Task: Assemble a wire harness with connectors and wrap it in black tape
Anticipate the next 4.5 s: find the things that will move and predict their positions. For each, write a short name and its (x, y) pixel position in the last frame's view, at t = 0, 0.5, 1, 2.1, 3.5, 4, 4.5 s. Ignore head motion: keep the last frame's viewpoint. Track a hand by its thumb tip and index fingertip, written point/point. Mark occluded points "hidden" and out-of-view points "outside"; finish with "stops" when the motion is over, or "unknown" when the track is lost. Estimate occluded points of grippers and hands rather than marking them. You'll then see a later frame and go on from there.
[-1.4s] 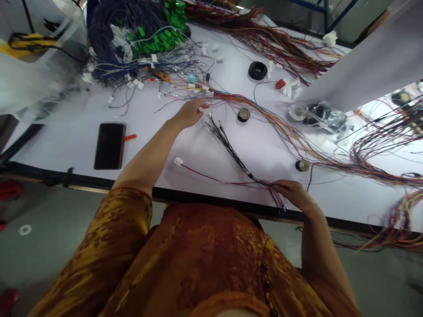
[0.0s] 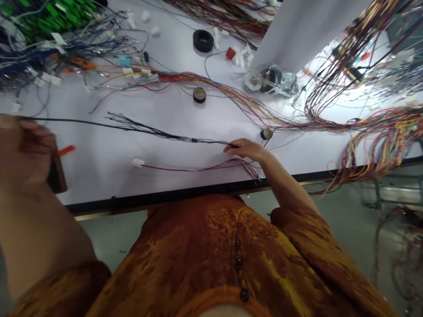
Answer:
black wire harness: (162, 134) (165, 138) (168, 137) (176, 143) (190, 134) (176, 137) (178, 142)
right hand: (227, 152)/(227, 152) (242, 121)/(239, 132) (249, 119)/(246, 132) (234, 135)/(234, 139) (240, 133)/(244, 141) (242, 127)/(236, 135) (231, 140)/(227, 143)

